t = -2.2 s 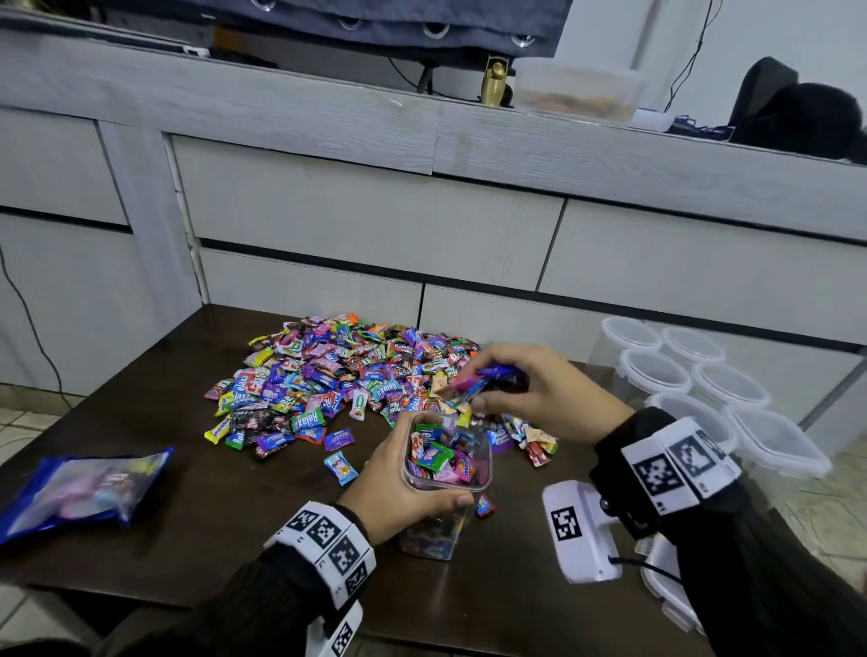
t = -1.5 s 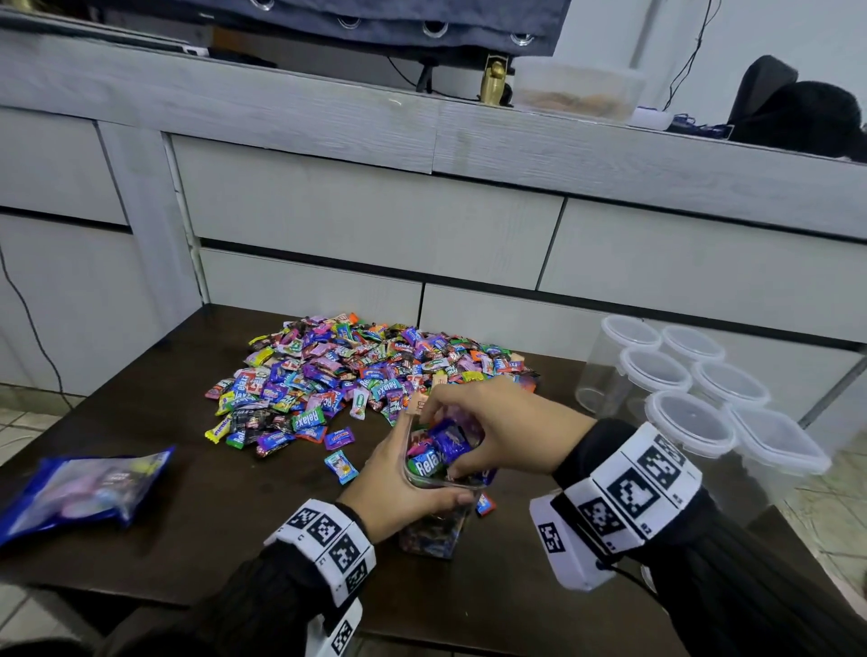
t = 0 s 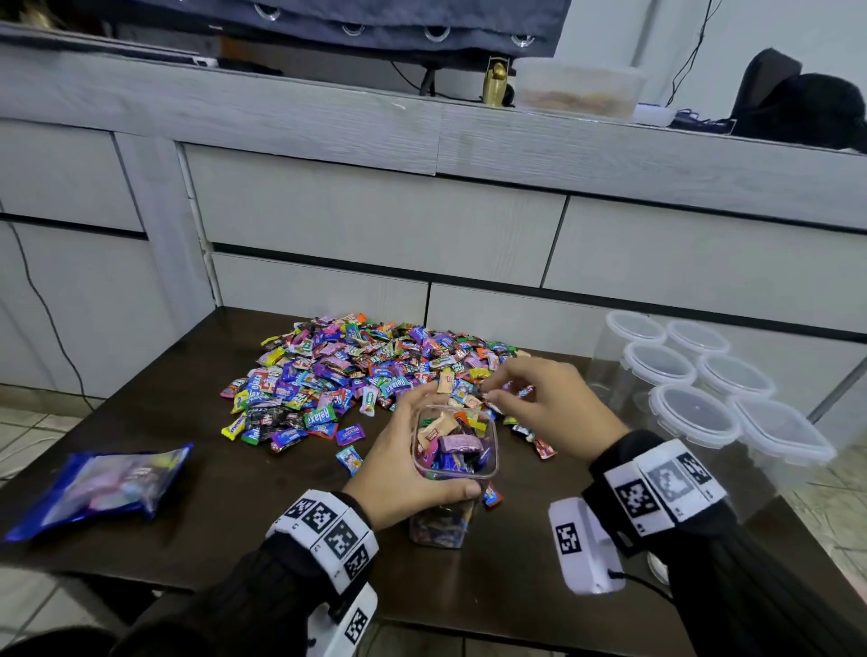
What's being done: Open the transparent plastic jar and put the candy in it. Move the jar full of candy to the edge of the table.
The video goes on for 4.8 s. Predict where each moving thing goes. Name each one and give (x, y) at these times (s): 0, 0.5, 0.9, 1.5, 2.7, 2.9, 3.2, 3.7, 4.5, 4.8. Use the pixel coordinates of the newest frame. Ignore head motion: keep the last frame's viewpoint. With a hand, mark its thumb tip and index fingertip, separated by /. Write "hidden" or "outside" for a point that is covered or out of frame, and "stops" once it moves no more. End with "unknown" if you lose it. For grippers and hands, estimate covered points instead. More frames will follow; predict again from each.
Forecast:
square clear plastic jar: (448, 481) (393, 507) (230, 474) (187, 411) (160, 381) stops
round clear plastic jar: (677, 436) (677, 436) (677, 436) (677, 436) (677, 436) (677, 457) (655, 465) (487, 535) (439, 515) (442, 523)
round clip-on jar lid: (694, 412) (694, 412) (694, 412) (694, 412) (694, 412) (685, 406) (666, 416) (479, 469) (446, 458) (449, 464)
handful of wrapped candies: (451, 440) (401, 466) (232, 427) (177, 368) (147, 338) stops
left hand: (479, 491)/(443, 385) (421, 508)/(433, 410) (262, 466)/(261, 383) (202, 396)/(177, 341) (364, 454)/(366, 405) (412, 537)/(410, 466) (408, 549)/(409, 480) (410, 567)/(422, 447) (443, 533)/(449, 444) (449, 535)/(452, 454)
right hand: (489, 391)/(484, 394) (506, 513)/(513, 474) (505, 510)/(516, 472) (507, 510)/(513, 469) (584, 393)/(592, 365) (643, 410)/(691, 377) (631, 440)/(662, 396) (465, 520)/(478, 439) (438, 400)/(444, 424) (410, 398)/(436, 421)

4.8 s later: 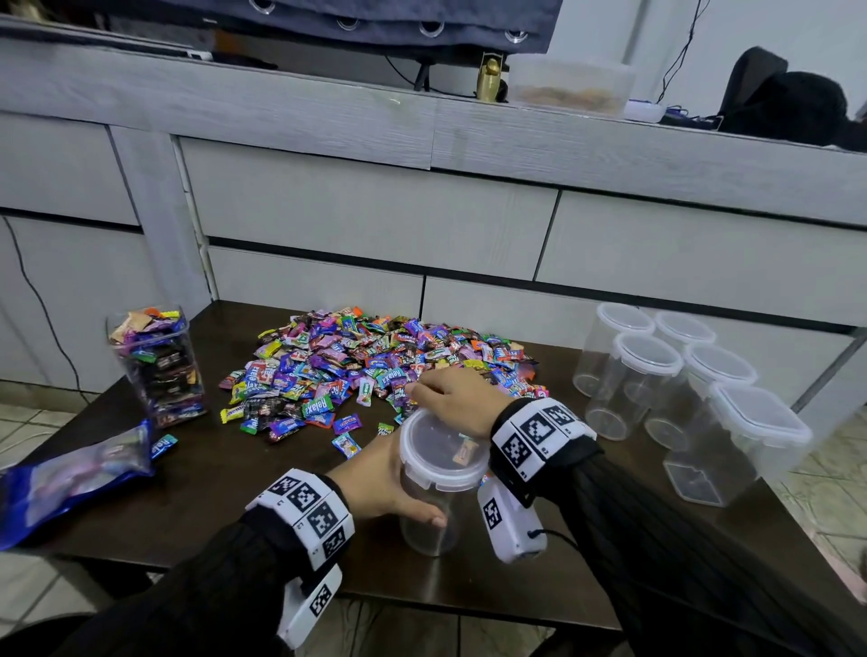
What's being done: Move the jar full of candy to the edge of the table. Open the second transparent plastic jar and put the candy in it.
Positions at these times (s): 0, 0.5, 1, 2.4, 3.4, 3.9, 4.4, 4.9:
round clear plastic jar: (438, 490) (443, 495) (450, 502) (432, 464) (433, 469) (447, 498) stops
round clip-on jar lid: (444, 447) (452, 456) (470, 471) (439, 421) (446, 389) (598, 505) (607, 508) (607, 508)
left hand: (444, 517)/(447, 439) (442, 518)/(456, 449) (471, 521)/(478, 457) (458, 493)/(430, 407) (450, 494)/(433, 406) (464, 540)/(456, 445) (304, 401)/(250, 392) (297, 428)/(212, 421)
right hand: (406, 386)/(432, 407) (409, 401)/(422, 420) (411, 420)/(444, 428) (447, 389)/(480, 448) (417, 405)/(432, 347) (561, 516)/(594, 473) (510, 487)/(531, 435) (474, 460)/(520, 400)

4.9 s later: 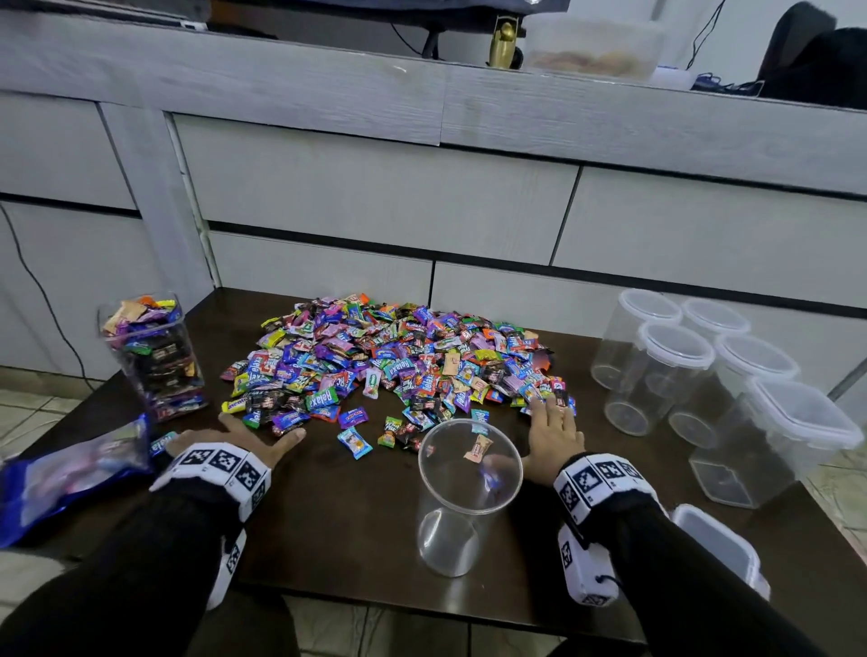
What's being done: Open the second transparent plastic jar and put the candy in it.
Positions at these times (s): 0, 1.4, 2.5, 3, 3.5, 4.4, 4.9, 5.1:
round clear plastic jar: (461, 500) (461, 500) (461, 500) (461, 500) (461, 500) (461, 500) (461, 500) (461, 470)
handful of wrapped candies: hidden hidden (390, 386) (397, 333) (502, 397) (491, 419) (449, 502) (450, 503)
handful of wrapped candies: hidden hidden (483, 391) (521, 377) (531, 389) (535, 387) (540, 376) (534, 355)
left hand: (301, 422)/(213, 414) (398, 426)/(358, 357) (404, 405)/(389, 386) (414, 331)/(393, 339) (519, 408)/(509, 389) (498, 424)/(496, 403) (522, 417)/(506, 399) (495, 461)/(468, 361)
right hand: (486, 457)/(536, 393) (437, 410)/(463, 365) (485, 405)/(486, 381) (512, 384)/(518, 366) (517, 391)/(520, 367) (527, 391)/(533, 366) (531, 380)/(537, 357) (526, 352)/(530, 337)

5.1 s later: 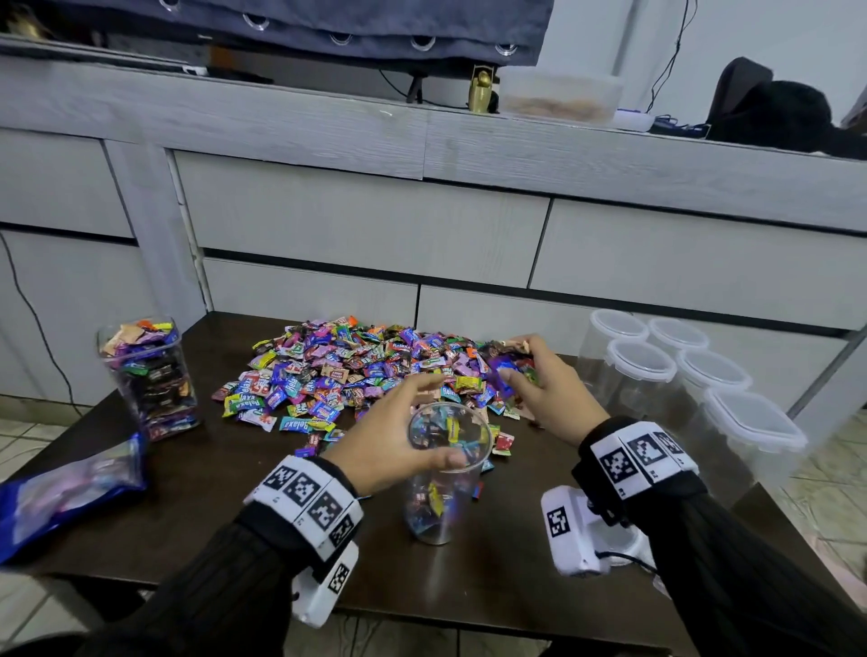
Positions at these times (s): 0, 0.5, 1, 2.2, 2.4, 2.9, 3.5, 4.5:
handful of wrapped candies: (507, 368) (440, 403) (439, 439) (429, 516) stops
handful of wrapped candies: hidden hidden hidden hidden hidden (387, 411) (380, 397) (461, 396)
handful of wrapped candies: hidden hidden hidden hidden hidden (425, 414) (482, 407) (505, 403)
left hand: (470, 464)/(448, 376) (470, 481)/(453, 421) (455, 488)/(451, 419) (388, 456)/(356, 392) (406, 450)/(389, 384) (405, 428)/(394, 395) (387, 400)/(379, 395) (481, 396)/(466, 413)
right hand: (501, 366)/(505, 353) (436, 409)/(431, 389) (433, 442)/(429, 419) (420, 445)/(447, 381) (412, 447)/(412, 385) (440, 421)/(421, 401) (474, 413)/(471, 396) (494, 411)/(493, 392)

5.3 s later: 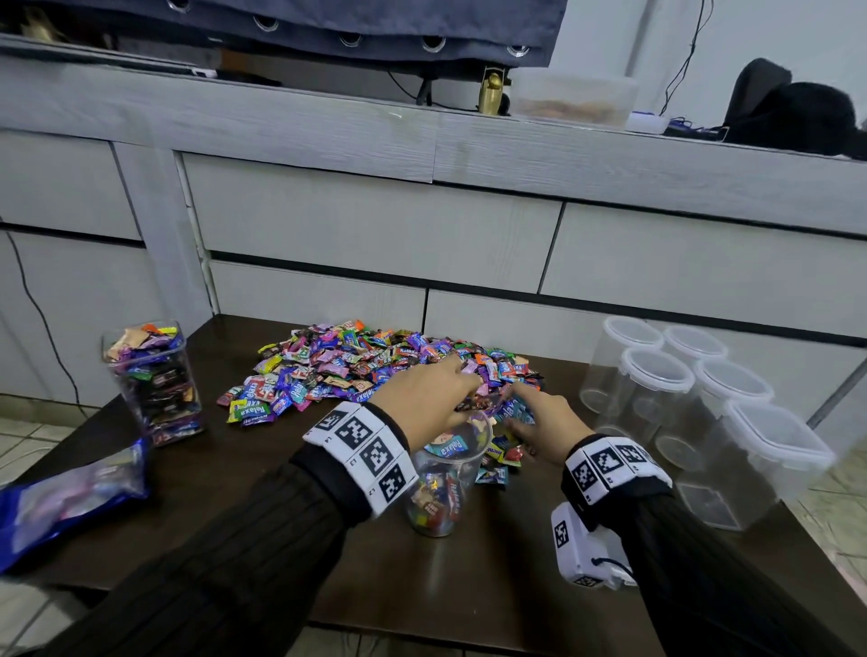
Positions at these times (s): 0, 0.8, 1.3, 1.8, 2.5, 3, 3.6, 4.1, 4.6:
round clear plastic jar: (442, 478) (442, 478) (442, 468) (441, 473) (439, 498) (440, 491) stops
handful of wrapped candies: (451, 438) (437, 484) (441, 475) hidden hidden hidden hidden hidden hidden
handful of wrapped candies: (515, 412) (510, 412) (502, 352) (456, 415) (446, 461) (439, 470) stops
left hand: (471, 411)/(466, 390) (474, 439)/(480, 427) (457, 488)/(456, 382) (461, 483)/(453, 401) (447, 515)/(455, 417) (391, 473)/(349, 410) (412, 471)/(402, 396) (421, 449)/(416, 406) (419, 449)/(415, 411)
right hand: (505, 418)/(503, 401) (502, 420)/(499, 402) (485, 357)/(483, 342) (445, 426)/(430, 407) (416, 422)/(419, 431) (478, 482)/(529, 418) (428, 463)/(438, 394) (432, 450)/(433, 410) (423, 452)/(425, 414)

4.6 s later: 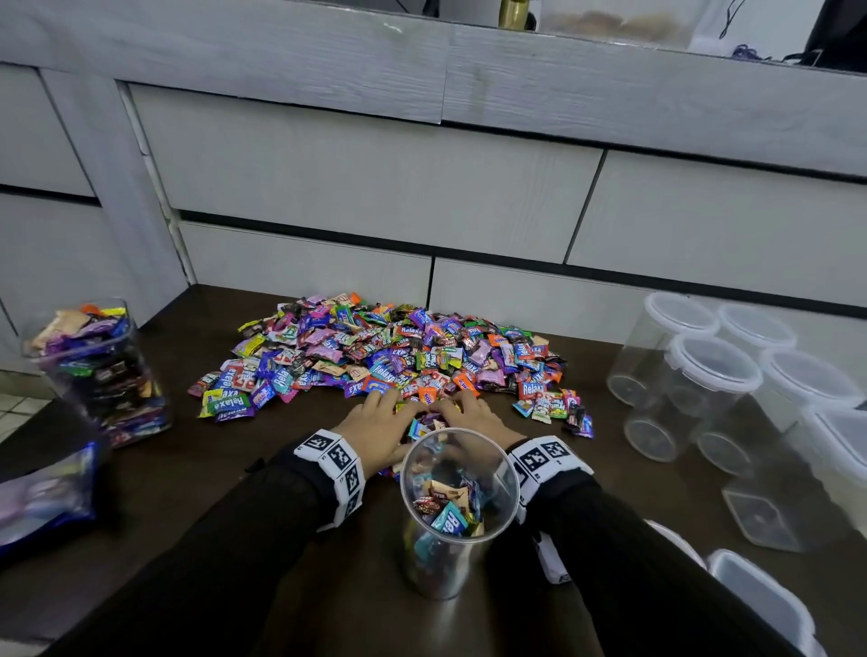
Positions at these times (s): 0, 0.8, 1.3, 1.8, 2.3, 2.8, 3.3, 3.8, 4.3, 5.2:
handful of wrapped candies: (410, 421) (408, 358) (473, 411) (488, 440) (480, 462) (457, 495) (455, 479) hidden hidden hidden
handful of wrapped candies: (442, 420) (500, 411) (522, 379) (531, 382) (529, 381) (492, 317) (463, 387) (462, 424) (454, 461) (446, 471)
left hand: (423, 447)/(419, 401) (433, 359)/(415, 342) (505, 422)/(496, 393) (513, 456)/(506, 423) (501, 478)/(508, 439) (488, 553)/(461, 376) (478, 516)/(434, 365) (481, 512)/(433, 352) (490, 528)/(447, 368) (488, 533)/(452, 386)
right hand: (428, 452)/(430, 406) (498, 421)/(496, 412) (512, 393)/(522, 388) (517, 398)/(530, 403) (521, 396)/(533, 395) (479, 330)/(498, 353) (456, 402)/(452, 380) (467, 436)/(477, 429) (428, 450)/(430, 411) (444, 481)/(425, 476)

